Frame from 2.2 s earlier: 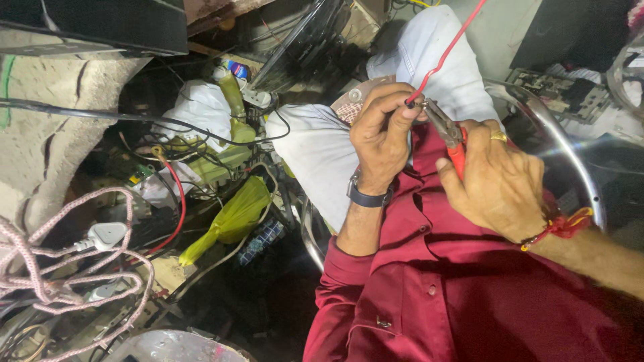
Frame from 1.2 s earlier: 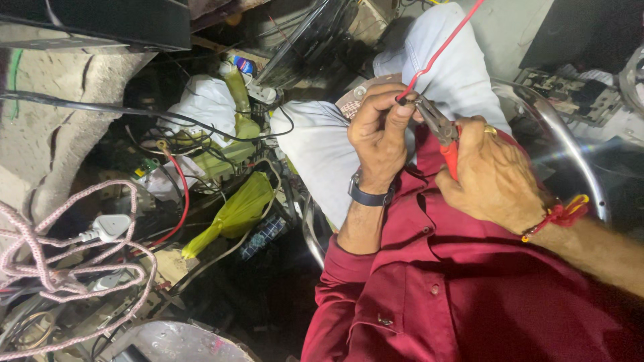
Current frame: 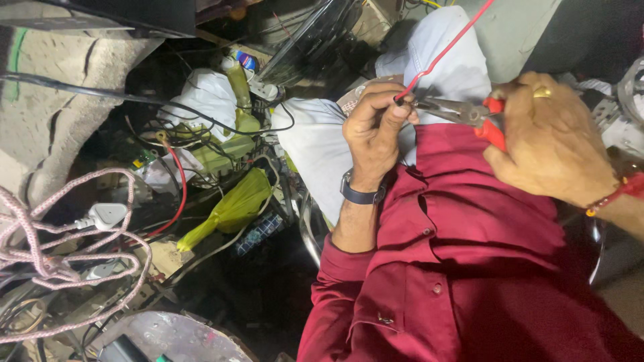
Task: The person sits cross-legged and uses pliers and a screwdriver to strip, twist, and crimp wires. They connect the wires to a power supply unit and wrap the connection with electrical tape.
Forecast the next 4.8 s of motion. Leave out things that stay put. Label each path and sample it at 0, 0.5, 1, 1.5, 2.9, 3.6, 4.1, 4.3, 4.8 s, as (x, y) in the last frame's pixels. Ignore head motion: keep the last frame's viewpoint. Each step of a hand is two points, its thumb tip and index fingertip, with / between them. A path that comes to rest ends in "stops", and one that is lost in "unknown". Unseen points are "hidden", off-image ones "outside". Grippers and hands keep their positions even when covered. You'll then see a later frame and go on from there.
red-handled needle-nose pliers: (476, 117) (490, 114) (491, 115) (490, 116) (485, 93) (523, 40) hidden hidden hidden
red wire with kinked end: (450, 47) (471, 49) (479, 54) (484, 51) outside outside outside outside outside
small black alligator clip: (404, 100) (416, 102) (419, 103) (421, 101) (416, 83) (413, 74) (410, 89) (396, 80) (394, 84)
left hand: (404, 106)/(406, 100) (414, 106)/(417, 96) (417, 103)/(423, 94) (418, 101)/(423, 94) (417, 88)/(411, 81) (409, 84)/(410, 65) (417, 94)/(422, 76) (401, 78)/(408, 68) (398, 91)/(402, 77)
right hand: (493, 140)/(514, 107) (508, 141)/(540, 118) (511, 146)/(540, 113) (511, 152)/(544, 114) (508, 126)/(528, 84) (540, 67)/(562, 44) outside unknown

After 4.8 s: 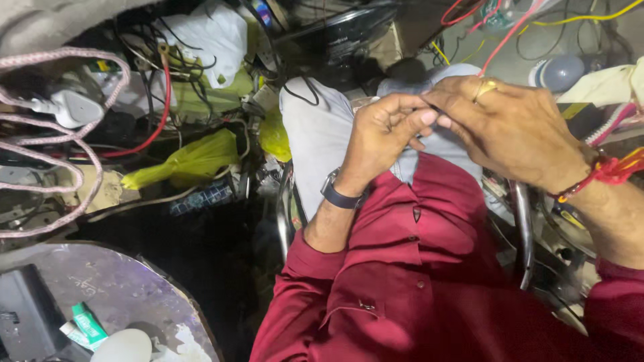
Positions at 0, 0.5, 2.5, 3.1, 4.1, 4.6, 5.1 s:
long screwdriver with dark red handle: hidden hidden hidden (501, 148) (501, 160) (491, 164) (479, 165)
red wire with kinked end: (506, 37) (510, 40) (445, 27) (468, 55) (478, 59) (478, 60) (480, 65)
small black alligator clip: (435, 109) (437, 104) (388, 77) (400, 89) (404, 93) stops
left hand: (428, 116)/(433, 105) (426, 114)/(430, 112) (377, 80)/(396, 84) (384, 79)/(398, 101) (394, 86)/(406, 100) stops
right hand: (441, 122)/(432, 97) (456, 104)/(459, 96) unknown

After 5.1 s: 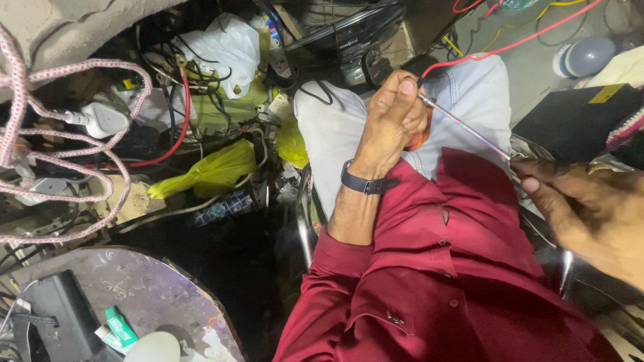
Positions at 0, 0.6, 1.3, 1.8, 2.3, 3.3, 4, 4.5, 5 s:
long screwdriver with dark red handle: (505, 156) (512, 164) (505, 152) (503, 150) (486, 144) (446, 155) (456, 156) (468, 143) outside
red wire with kinked end: (500, 50) (502, 52) (501, 45) (508, 43) (490, 12) (489, 35) (493, 23) (485, 22) (484, 6)
small black alligator clip: (420, 88) (420, 90) (418, 90) (422, 90) (401, 69) (389, 86) (393, 76) (389, 77) (402, 80)
left hand: (410, 81)/(419, 93) (411, 81)/(419, 94) (410, 83)/(422, 96) (410, 92)/(420, 102) (389, 71)/(405, 81) (375, 66)/(389, 90) (383, 61)/(389, 85) (378, 63)/(386, 85) (404, 83)/(401, 75)
right hand: (541, 190)/(529, 165) (545, 172)/(520, 162) (542, 199)/(521, 163) (542, 185)/(526, 164) (498, 179)/(497, 131) (464, 195)/(459, 165) (469, 187)/(466, 156) (483, 165)/(471, 143) outside

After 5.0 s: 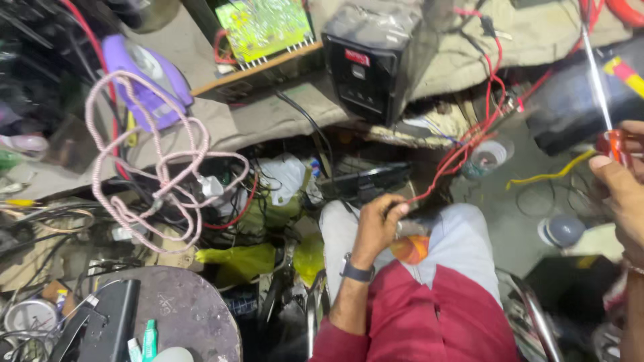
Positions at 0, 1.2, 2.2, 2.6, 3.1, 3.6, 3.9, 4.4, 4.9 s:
red wire with kinked end: (453, 168) (440, 174) (467, 176) (469, 172) (524, 182) (512, 180) (496, 186) (430, 194) (418, 189)
red power lead wire: (489, 96) (489, 96) (489, 96) (489, 96) (489, 96) (489, 96) (489, 96) (489, 96) (486, 121)
small black alligator clip: (402, 204) (400, 207) (427, 217) (425, 213) (424, 210) (416, 217) (407, 226) hidden hidden
left hand: (404, 205)/(402, 201) (405, 209)/(397, 198) (424, 223)/(418, 209) (417, 215)/(418, 206) (413, 214)/(418, 202) (408, 223)/(411, 211) (408, 231)/(406, 205) (385, 228)/(390, 214) (377, 235)/(375, 229)
right hand: (599, 161)/(620, 136) (509, 172)/(513, 163) (434, 218)/(437, 210) (435, 214)/(439, 209) (432, 211)/(440, 205) (429, 223)/(433, 216) (420, 234)/(422, 226) (443, 206)/(445, 191) (474, 146)/(477, 131)

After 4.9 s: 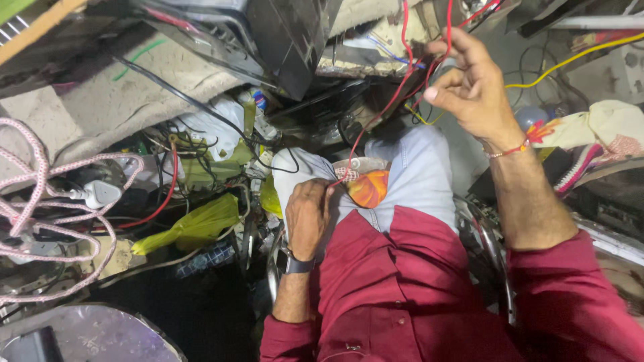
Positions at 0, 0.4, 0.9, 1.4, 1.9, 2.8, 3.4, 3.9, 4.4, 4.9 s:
red wire with kinked end: (374, 121) (359, 127) (368, 90) stops
red power lead wire: (444, 52) (424, 118) (419, 125) (431, 97) (428, 94) (421, 91) (404, 101) (411, 95) (380, 114) (364, 109)
left hand: (330, 189)/(328, 182) (324, 182)/(303, 157) (385, 178)/(383, 164) (410, 156)/(416, 154) (423, 155)/(431, 158) (415, 189)/(422, 182) (414, 182)/(421, 173) (409, 182)/(419, 176) (416, 170)/(415, 159) (391, 149)/(400, 129)
right hand: (433, 73)/(436, 50) (426, 124)/(417, 140) (425, 142)/(417, 152) (424, 174)/(409, 185) (428, 172)/(437, 200) (401, 174)/(411, 178) (435, 168)/(442, 168) (438, 148)/(420, 163) (552, 31)/(552, 20) (541, 19)/outside

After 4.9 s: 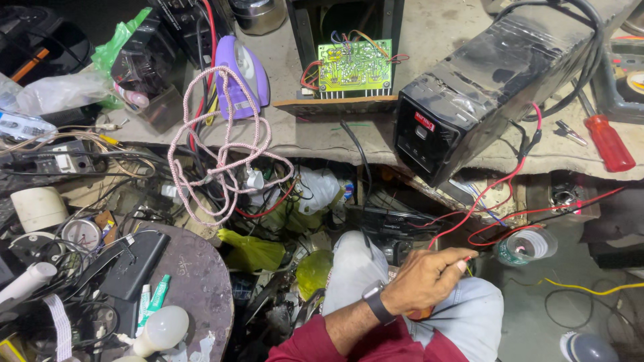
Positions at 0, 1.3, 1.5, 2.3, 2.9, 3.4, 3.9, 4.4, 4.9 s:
red-handled needle-nose pliers: hidden (490, 287) (487, 293) (487, 333) (453, 361) outside outside (487, 349) (490, 344)
red power lead wire: (463, 218) (450, 224) (454, 224) (456, 228) (433, 241) (478, 257) (460, 253) (451, 245) (468, 255)
left hand: (462, 265)/(474, 254) (457, 264)/(463, 250) (457, 267)/(463, 253) (452, 285)/(449, 278) (416, 301)/(432, 293) (465, 321)/(481, 303) (453, 312)/(467, 296) (451, 292)/(458, 285) (471, 316)/(476, 304)
right hand: (615, 240)/(631, 226) (479, 305)/(512, 281) (474, 305)/(502, 296) (467, 339)/(489, 332) (448, 358)/(467, 357) outside outside (456, 359)/(480, 332) (468, 340)/(487, 324)

